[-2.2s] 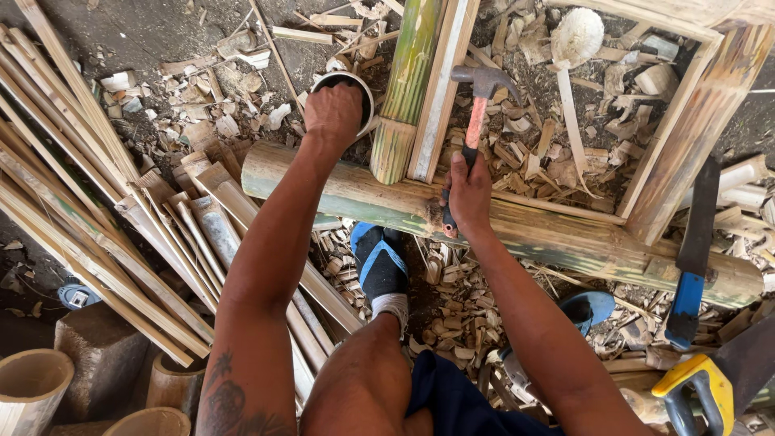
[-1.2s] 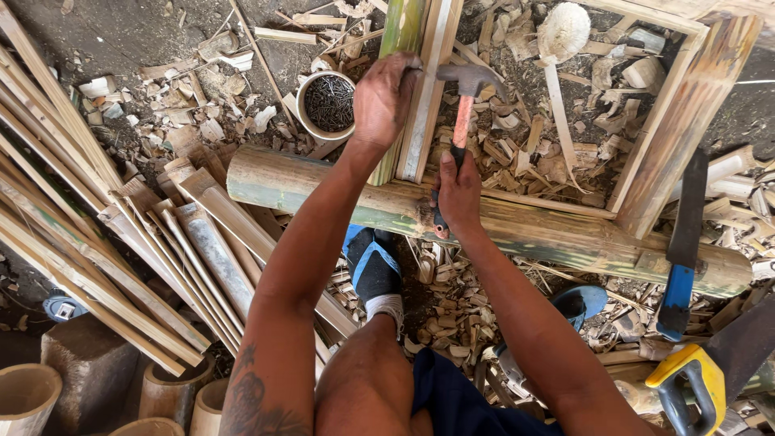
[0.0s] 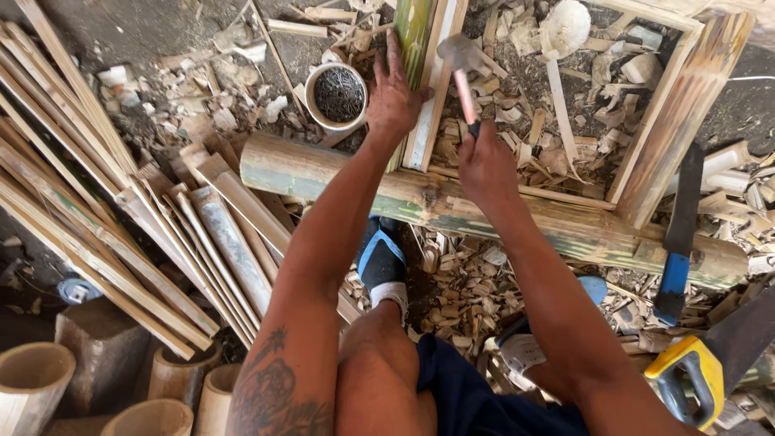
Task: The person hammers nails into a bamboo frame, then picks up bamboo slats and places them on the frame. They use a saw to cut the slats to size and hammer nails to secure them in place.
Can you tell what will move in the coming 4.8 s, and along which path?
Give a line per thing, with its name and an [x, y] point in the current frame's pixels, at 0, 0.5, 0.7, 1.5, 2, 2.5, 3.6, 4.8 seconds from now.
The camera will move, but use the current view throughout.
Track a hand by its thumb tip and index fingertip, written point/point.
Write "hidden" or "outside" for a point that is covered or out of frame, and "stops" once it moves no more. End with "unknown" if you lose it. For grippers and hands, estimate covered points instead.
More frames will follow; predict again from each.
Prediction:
claw hammer with orange and black handle: [470, 115] [496, 117] [489, 105] [369, 215] [362, 245] [372, 243] stops
wide bamboo slat with pale inner face: hidden hidden hidden hidden [258, 282] [239, 280] [454, 123] [459, 115]
left hand: [430, 96]/[385, 34] [431, 92]/[382, 31] [431, 95]/[381, 35] [275, 218]/[276, 202] [268, 288]/[222, 262] [210, 256]/[197, 240] [429, 146]/[468, 169] [418, 175]/[465, 161]
right hand: [466, 145]/[474, 142] [485, 128]/[490, 116] [480, 135]/[485, 135] [383, 233]/[383, 214] [379, 256]/[376, 241] [364, 253]/[359, 243] [432, 220]/[425, 222] [428, 221]/[422, 237]

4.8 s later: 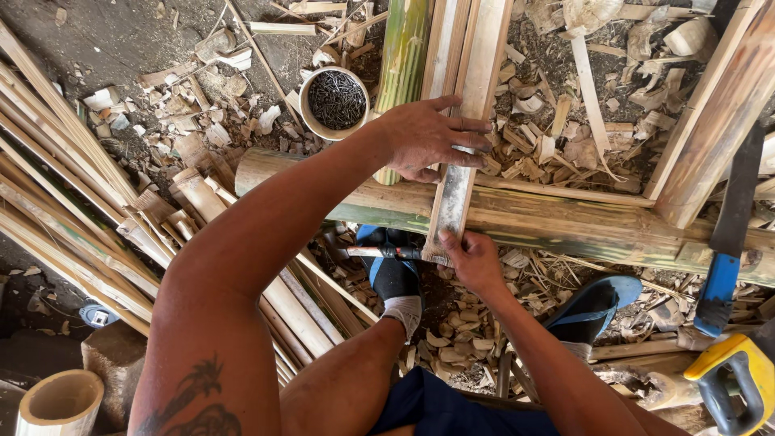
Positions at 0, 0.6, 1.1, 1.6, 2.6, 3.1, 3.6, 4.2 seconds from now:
machete with blue handle: [730, 230] [730, 230] [751, 222] [649, 237] [700, 235] [735, 218] [686, 257] [707, 234]
wide bamboo slat with pale inner face: [472, 115] [494, 142] [613, 244] [570, 266] [615, 277] [687, 244] [628, 266] [638, 251]
left hand: [430, 185]/[481, 168] [486, 229]/[520, 184] [629, 270]/[587, 237] [639, 280]/[600, 230] [581, 324]/[578, 287] [597, 326]/[596, 286] [576, 331]/[568, 298] [575, 317]/[574, 284]
right hand: [443, 234]/[438, 247] [532, 275]/[526, 268] [698, 289]/[718, 280] [636, 319]/[663, 305] [674, 295]/[703, 284] [704, 297]/[734, 291] [671, 308]/[706, 295] [692, 295]/[719, 291]

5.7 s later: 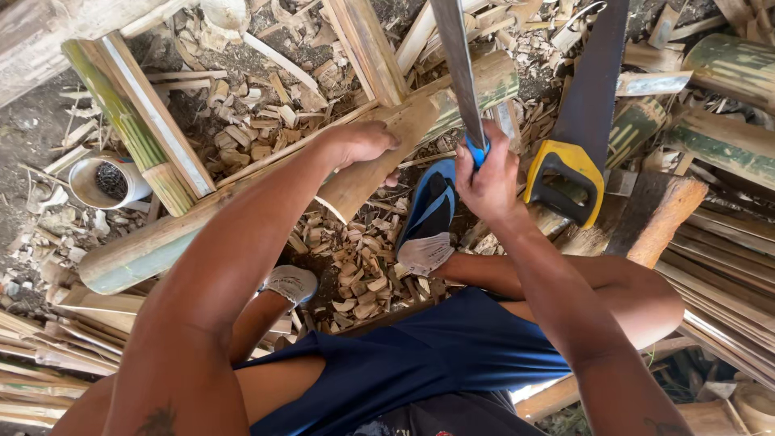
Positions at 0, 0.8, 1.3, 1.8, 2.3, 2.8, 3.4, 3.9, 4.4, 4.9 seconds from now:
machete with blue handle: [461, 79] [426, 74] [445, 93] [465, 79] [460, 79] [454, 82] [431, 100] [440, 76] [444, 47] [420, 52]
wide bamboo slat with pale inner face: [378, 155] [381, 155] [373, 83] [378, 131] [379, 131] [384, 134] [378, 134] [358, 128] [327, 159] [183, 119]
left hand: [396, 139]/[394, 151] [403, 139]/[400, 142] [394, 117]/[383, 84] [412, 126]/[410, 126] [416, 127]/[412, 124] [413, 131]/[410, 112] [424, 127]/[420, 117] [406, 117]/[397, 101] [312, 146]/[335, 114] [134, 178]/[149, 126]
right hand: [462, 149]/[480, 129] [453, 147]/[467, 126] [453, 154]/[463, 150] [464, 158]/[482, 137] [458, 152]/[473, 136] [451, 156]/[471, 137] [443, 145]/[459, 131] [438, 143]/[456, 124] [409, 86]/[420, 90] [234, 158]/[245, 159]

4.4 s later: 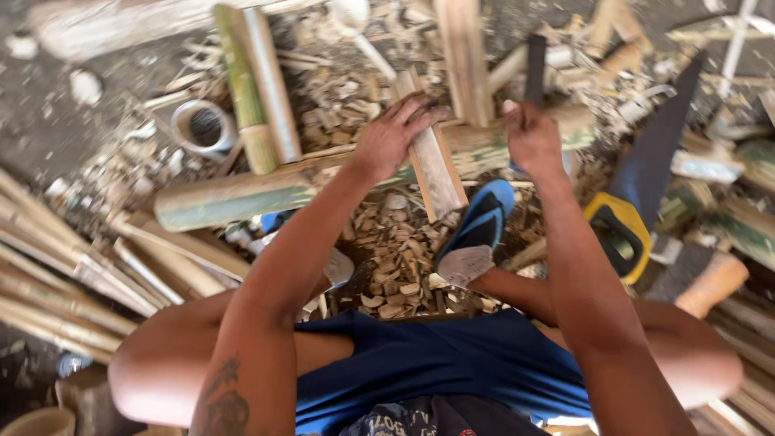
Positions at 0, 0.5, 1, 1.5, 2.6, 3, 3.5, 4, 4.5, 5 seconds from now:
claw hammer with orange and black handle: [291, 228] [291, 228] [291, 228] [291, 228] [295, 238] [372, 184] [349, 172] [354, 166] [351, 175] [356, 167]
machete with blue handle: [534, 87] [513, 86] stops
wide bamboo slat with pale inner face: [429, 148] [300, 86] [295, 88] [294, 91] [288, 91] [290, 90] [299, 93] [293, 88] stops
left hand: [406, 138]/[439, 114] [238, 126]/[269, 85] [220, 136]/[218, 131] [219, 134]/[217, 136] [213, 112]/[219, 109] [313, 153]/[311, 152] [315, 158]/[319, 149] [306, 159]/[314, 148] [290, 149]/[312, 124] [293, 145]/[309, 120]
right hand: [508, 108]/[513, 115] [323, 135]/[330, 139] [314, 127]/[326, 131] [309, 125]/[323, 130] [305, 246]/[300, 234] [370, 195]/[375, 187] [352, 183]/[358, 179] [356, 179]/[361, 173] [352, 187]/[356, 176] [354, 180]/[356, 168]

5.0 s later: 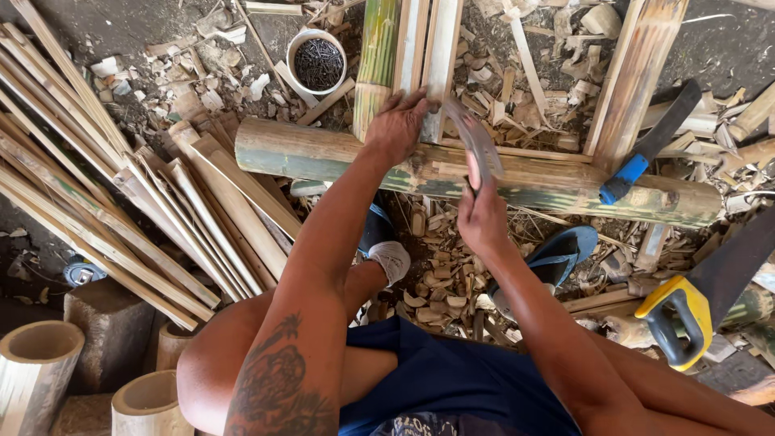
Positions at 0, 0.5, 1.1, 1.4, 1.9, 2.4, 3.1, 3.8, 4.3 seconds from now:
claw hammer with orange and black handle: [473, 176] [462, 177] [441, 119] [443, 120] [444, 120] [447, 119] [448, 119] [450, 114] [503, 20]
wide bamboo slat with pale inner face: [442, 61] [440, 59] [445, 37] [445, 37] [445, 37] [445, 37] [445, 37] [445, 37] [448, 54]
left hand: [408, 123]/[435, 101] [408, 124]/[437, 103] [326, 69]/[325, 69] [325, 64]/[322, 62] [319, 75]/[317, 77] [333, 20]/[337, 20] [320, 75]/[308, 82] [376, 11]/[382, 9] outside
right hand: [466, 189]/[472, 176] [458, 194]/[465, 191] [435, 133]/[433, 123] [434, 135]/[432, 129] [434, 129]/[434, 128] [437, 130]/[434, 132] [435, 132]/[436, 134] [435, 130]/[434, 131] [500, 45]/[497, 32]

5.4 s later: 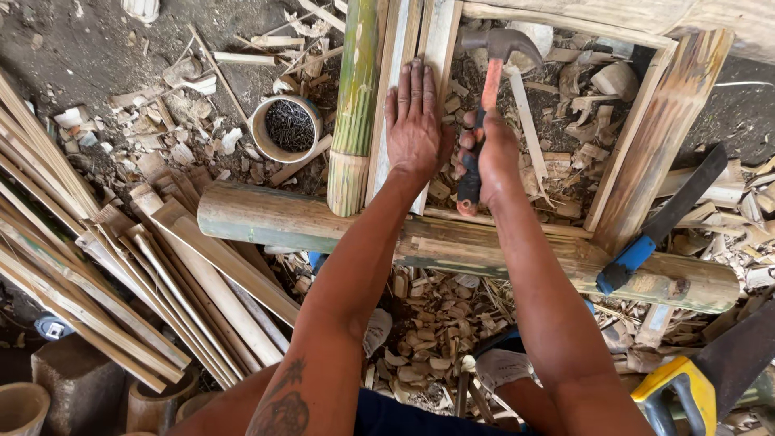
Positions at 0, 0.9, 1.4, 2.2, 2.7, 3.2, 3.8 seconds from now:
claw hammer with orange and black handle: [484, 111] [495, 93] [495, 51] [357, 190] [352, 219] stops
tan bamboo slat: hidden hidden hidden hidden [193, 324] [174, 337] [162, 342]
left hand: [443, 125]/[421, 68] [441, 122]/[422, 68] [439, 116]/[423, 69] [154, 184]/[157, 176] [161, 295]/[163, 286] [204, 322]/[180, 310] [149, 335]/[150, 286]
right hand: [492, 113]/[467, 125] [484, 76]/[490, 53] [481, 72]/[481, 61] [343, 192]/[347, 167] [251, 315]/[242, 301] [268, 328]/[261, 312] [308, 309]/[302, 295]

